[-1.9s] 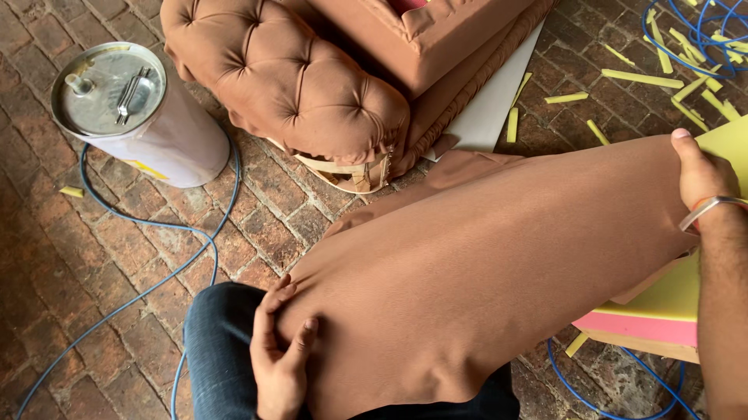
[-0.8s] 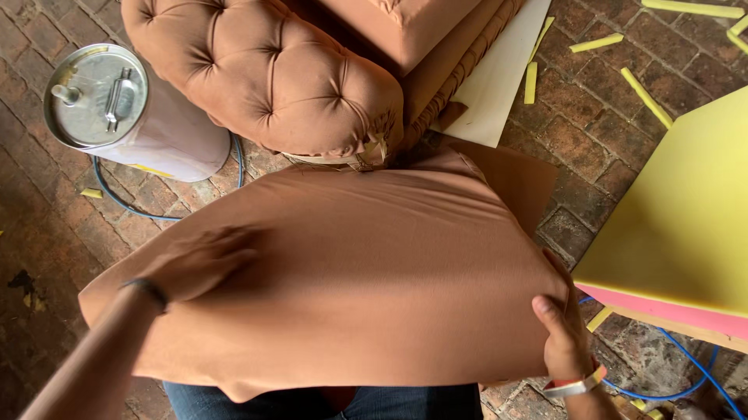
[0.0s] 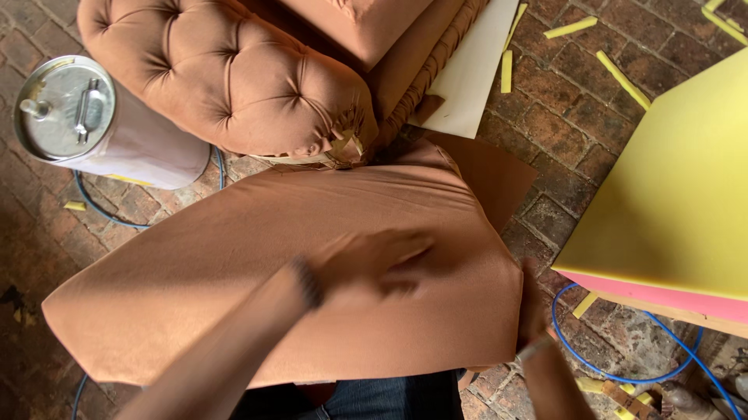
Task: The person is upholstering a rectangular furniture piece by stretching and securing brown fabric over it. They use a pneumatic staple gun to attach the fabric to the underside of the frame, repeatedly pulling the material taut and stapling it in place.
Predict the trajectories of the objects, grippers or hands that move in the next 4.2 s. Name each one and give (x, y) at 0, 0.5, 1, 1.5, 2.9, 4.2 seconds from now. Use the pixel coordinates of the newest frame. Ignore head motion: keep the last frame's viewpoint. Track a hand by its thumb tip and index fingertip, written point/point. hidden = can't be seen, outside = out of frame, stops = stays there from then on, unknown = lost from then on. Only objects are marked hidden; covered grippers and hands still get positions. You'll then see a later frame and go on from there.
rectangular seat frame covered in brown fabric: (298, 280) (280, 302) (264, 229) (400, 188) (380, 194) (395, 224)
left hand: (419, 285)/(427, 235) (276, 308)/(253, 265) outside (171, 173)/(162, 143) (553, 180)/(538, 160) (574, 266)/(579, 264)
right hand: (520, 267)/(485, 257) (465, 250)/(434, 242) (375, 202)/(350, 188) (310, 226)/(304, 224) (738, 148)/(717, 186) (646, 198)/(648, 213)

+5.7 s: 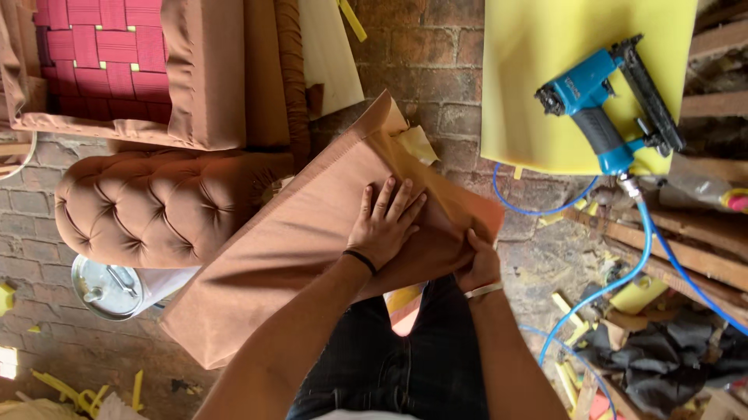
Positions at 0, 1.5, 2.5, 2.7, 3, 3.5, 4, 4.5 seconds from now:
rectangular seat frame covered in brown fabric: (321, 239) (278, 216) (269, 221) (266, 217) (279, 201) (259, 207) (265, 210) (265, 206)
blue pneumatic staple gun: (604, 103) (604, 103) (604, 103) (604, 103) (604, 103) (569, 99) (433, 193) (429, 197)
left hand: (417, 228)/(423, 195) (413, 202)/(403, 189) (412, 176)/(399, 170) (412, 171)/(400, 166) (413, 173)/(397, 156) (403, 163)/(388, 146) (407, 169)/(397, 151) (405, 173)/(398, 166)
right hand: (471, 231)/(463, 215) (439, 147)/(426, 147) (437, 139)/(422, 139) (431, 132)/(422, 136) (480, 177)/(496, 169) (556, 136)/(603, 98) (427, 208)/(431, 198) (423, 209)/(424, 204)

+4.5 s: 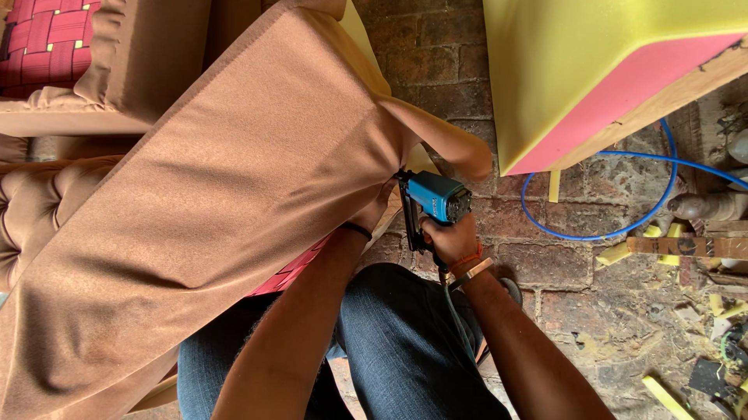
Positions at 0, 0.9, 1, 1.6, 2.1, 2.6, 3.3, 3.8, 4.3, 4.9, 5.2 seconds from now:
rectangular seat frame covered in brown fabric: (205, 210) (228, 206) (206, 223) (224, 238) (164, 292) (184, 282) (220, 244) (282, 212) (267, 186) (264, 179) (262, 182)
blue pneumatic staple gun: (431, 202) outside outside hidden hidden hidden hidden hidden hidden hidden hidden
left hand: (398, 176)/(390, 172) (419, 215)/(396, 198) (428, 251)/(423, 232) (177, 357)/(106, 352) outside/(108, 409) outside (230, 373)/(234, 367) (271, 335)/(269, 336) (251, 299)/(249, 297) (222, 272)/(223, 271) (228, 277)/(227, 257)
right hand: (424, 221)/(425, 214) (637, 77)/outside outside (311, 221)/(287, 194) (205, 356)/(143, 320) (220, 378)/(225, 359) (257, 352)/(253, 350) (292, 308)/(294, 302) (265, 265)/(267, 257) (263, 260)/(244, 254) (262, 252)/(243, 250)

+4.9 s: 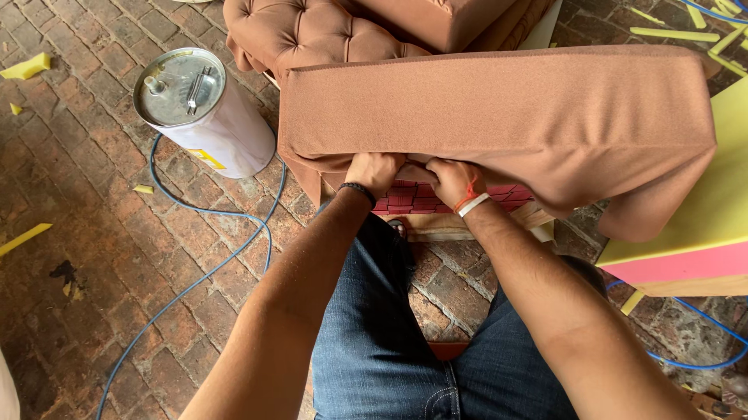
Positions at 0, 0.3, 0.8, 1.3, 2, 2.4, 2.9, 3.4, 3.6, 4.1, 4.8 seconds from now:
left hand: (391, 167)/(386, 167) (402, 172)/(408, 159) (421, 177)/(418, 170) (437, 160)/(425, 146) (433, 154)/(422, 135) (422, 165)/(414, 156) (408, 158)/(402, 137) (396, 164)/(398, 145) (392, 158)/(390, 141) (395, 155)/(390, 138) (390, 161)/(392, 155)
right hand: (433, 180)/(424, 166) (438, 175)/(428, 163) (435, 199)/(443, 187) (435, 204)/(443, 174) (452, 162)/(457, 164) (432, 181)/(450, 167) (413, 208)/(408, 171) (405, 204)/(403, 175) (413, 196)/(405, 165) (413, 190)/(414, 182) (404, 190)/(406, 174)

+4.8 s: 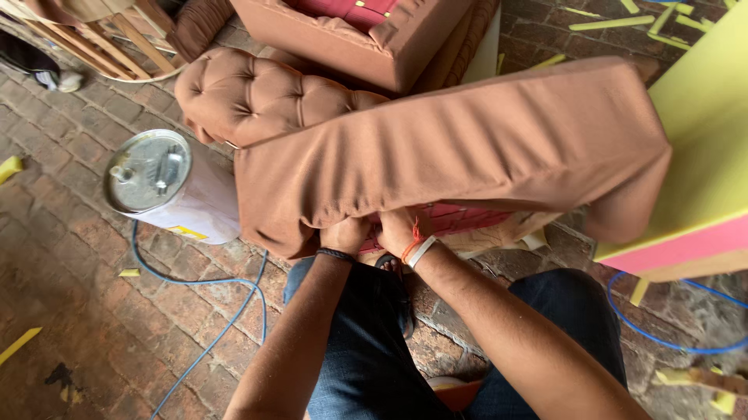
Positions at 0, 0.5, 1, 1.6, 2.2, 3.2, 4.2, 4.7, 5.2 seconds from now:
rectangular seat frame covered in brown fabric: (453, 163) (461, 162) (464, 152) (463, 159) (457, 160) (464, 166) (457, 168) (458, 170) (455, 179)
left hand: (365, 206)/(366, 199) (379, 209)/(374, 191) (384, 211)/(382, 191) (371, 236)/(379, 209) (382, 234)/(373, 208) (386, 236)/(369, 227) (383, 256)/(373, 235) (382, 257)/(386, 222) (410, 245)/(413, 229)
right hand: (385, 230)/(384, 213) (382, 245)/(381, 230) (399, 252)/(390, 210) (408, 231)/(394, 199) (405, 239)/(393, 191) (386, 223)/(389, 210) (413, 204)/(415, 198) (402, 196)/(395, 197) (466, 287)/(445, 292)

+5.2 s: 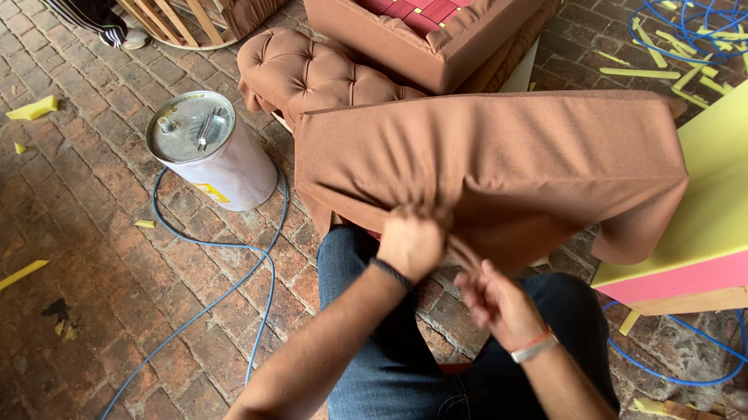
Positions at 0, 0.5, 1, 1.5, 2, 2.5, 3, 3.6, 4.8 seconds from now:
rectangular seat frame covered in brown fabric: (489, 173) (492, 191) (496, 182) (495, 172) (492, 166) (483, 135) (488, 141) (492, 141) (495, 145)
left hand: (437, 226)/(441, 214) (434, 230)/(429, 234) (425, 231)/(423, 221) (388, 189)/(391, 188) (406, 182)/(406, 170) (424, 162)/(422, 158) (423, 165)/(420, 155) (421, 202)/(414, 170) (414, 219)/(411, 182)
right hand: (480, 273)/(459, 277) (419, 233)/(435, 222) (431, 221)/(440, 215) (431, 200)/(421, 185) (419, 170)/(434, 156) (440, 150)/(447, 136) (420, 163)/(428, 156) (421, 155)/(427, 150) (431, 191)/(417, 177)

